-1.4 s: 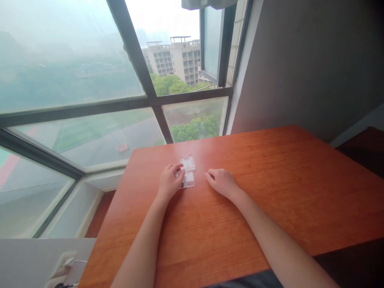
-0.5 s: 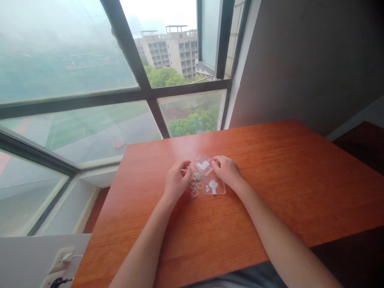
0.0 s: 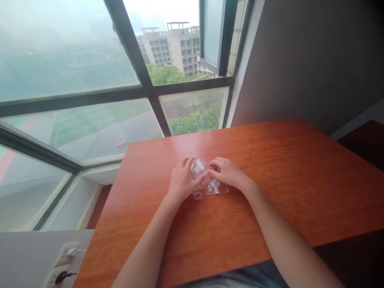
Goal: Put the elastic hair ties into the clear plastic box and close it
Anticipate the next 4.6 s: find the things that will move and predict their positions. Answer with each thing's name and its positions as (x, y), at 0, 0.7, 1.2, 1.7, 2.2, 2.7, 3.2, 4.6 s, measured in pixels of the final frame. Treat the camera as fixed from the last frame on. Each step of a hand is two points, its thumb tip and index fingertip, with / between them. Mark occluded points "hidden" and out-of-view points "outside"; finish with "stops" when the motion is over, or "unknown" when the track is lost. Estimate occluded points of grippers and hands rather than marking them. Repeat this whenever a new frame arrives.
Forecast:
clear plastic box: (199, 167) (188, 164) (190, 171) (199, 169) stops
clear plastic lid with white label: (217, 186) (227, 176) (226, 174) (223, 173) (219, 166) stops
left hand: (203, 175)/(196, 159) (186, 171)/(185, 158) (189, 178)/(189, 162) (198, 178)/(197, 161) (197, 177)/(196, 159) (195, 176)/(193, 158) (194, 174)/(190, 157) (185, 186)/(186, 192)
right hand: (211, 171)/(210, 170) (228, 166)/(221, 169) (229, 163)/(222, 163) (225, 159)/(221, 159) (209, 164)/(206, 164) (204, 187)/(201, 185) (208, 182)/(204, 184) (201, 189)/(202, 192)

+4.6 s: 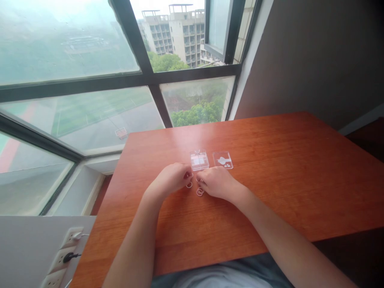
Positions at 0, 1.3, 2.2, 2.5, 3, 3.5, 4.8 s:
white hair tie: (189, 185) (189, 185) (189, 182) (184, 167) (183, 167) (186, 170) (192, 156)
pale green hair tie: hidden hidden hidden hidden hidden (204, 173) (205, 164)
left hand: (186, 178)/(186, 183) (184, 174)/(186, 178) (185, 180)/(186, 185) (187, 169)/(189, 172) (185, 169)/(185, 171) (184, 170)/(184, 175) (191, 157)/(193, 158)
right hand: (201, 181)/(203, 184) (200, 157)/(200, 157) (206, 169)/(205, 171) (204, 173)/(205, 175) (205, 175)/(206, 177) (208, 176)/(206, 177) (209, 167)/(206, 168)

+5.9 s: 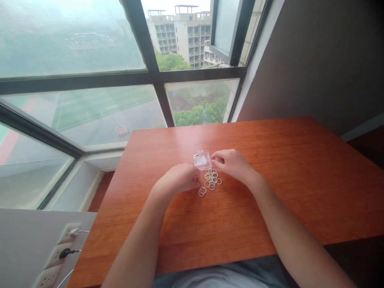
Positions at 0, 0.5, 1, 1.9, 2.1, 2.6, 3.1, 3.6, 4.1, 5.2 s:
pink hair tie: (203, 190) (203, 186) (199, 176) (195, 161) hidden hidden hidden hidden hidden hidden
left hand: (194, 184)/(195, 188) (197, 182)/(198, 188) (193, 177)/(194, 181) (192, 164)/(195, 164) (193, 169)/(194, 171) (193, 169)/(194, 171) (188, 169)/(188, 174) (203, 183)/(204, 189) (203, 182)/(201, 188) (207, 174)/(207, 177)
right hand: (214, 161)/(213, 162) (219, 171)/(216, 175) (217, 178)/(213, 181) (213, 176)/(212, 179) (215, 176)/(213, 179) (215, 173)/(214, 176) (203, 155)/(202, 155) (212, 159)/(210, 160) stops

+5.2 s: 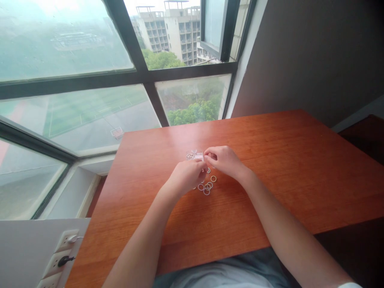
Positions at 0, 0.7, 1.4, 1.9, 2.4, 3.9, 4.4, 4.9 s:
yellow hair tie: (213, 178) (213, 178) (213, 178) (213, 178) (214, 178) (213, 177) (212, 176) (207, 157)
left hand: (201, 173)/(202, 176) (187, 153)/(187, 154) (187, 169)/(189, 173) (191, 178)/(194, 181) (189, 177)/(193, 178) (192, 170)/(195, 173) (194, 156)/(196, 156) (190, 155)/(190, 157)
right hand: (208, 157)/(206, 159) (207, 158)/(206, 159) (208, 166)/(205, 167) (217, 172)/(213, 177) (218, 177)/(216, 180) (218, 176)/(218, 179) (216, 175)/(215, 178) (209, 156)/(209, 157)

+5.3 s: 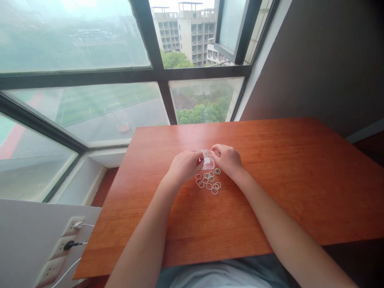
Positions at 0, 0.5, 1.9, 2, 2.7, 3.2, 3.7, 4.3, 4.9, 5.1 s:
pale yellow hair tie: (201, 185) (201, 185) (201, 185) (201, 185) (201, 185) (201, 185) (201, 185) (203, 181) (204, 153) (206, 152)
left hand: (201, 161)/(200, 166) (206, 171)/(206, 173) (200, 165)/(199, 169) (199, 164)/(197, 169) (198, 181)/(202, 184) (195, 174)/(199, 176) (195, 180)/(200, 182) (197, 179)/(198, 184) (203, 152)/(204, 153) (205, 151)/(206, 152)
right hand: (213, 153)/(212, 152) (216, 155)/(214, 155) (225, 175)/(223, 178) (223, 176)/(222, 180) (213, 177)/(208, 181) (210, 180)/(208, 183) (215, 173)/(210, 176) (215, 153)/(214, 153) (218, 155)/(217, 156) (218, 156)/(217, 157)

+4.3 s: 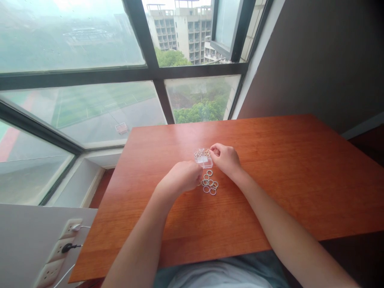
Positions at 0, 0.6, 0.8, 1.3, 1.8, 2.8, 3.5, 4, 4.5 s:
pale yellow hair tie: (199, 181) (201, 152) (203, 151) hidden hidden hidden hidden hidden hidden
left hand: (194, 178)/(195, 183) (200, 151)/(201, 152) (202, 151)/(203, 151) (193, 155)/(196, 155) (193, 159)/(193, 161) (194, 177)/(195, 181) (195, 176)/(194, 179) (194, 177)/(194, 182) (199, 178)/(202, 182)
right hand: (212, 152)/(211, 152) (215, 154)/(214, 155) (215, 155)/(214, 156) (218, 178)/(218, 183) (218, 183)/(220, 187) (216, 179)/(217, 184) (213, 152)/(212, 154) (216, 172)/(213, 176) (215, 174)/(214, 178)

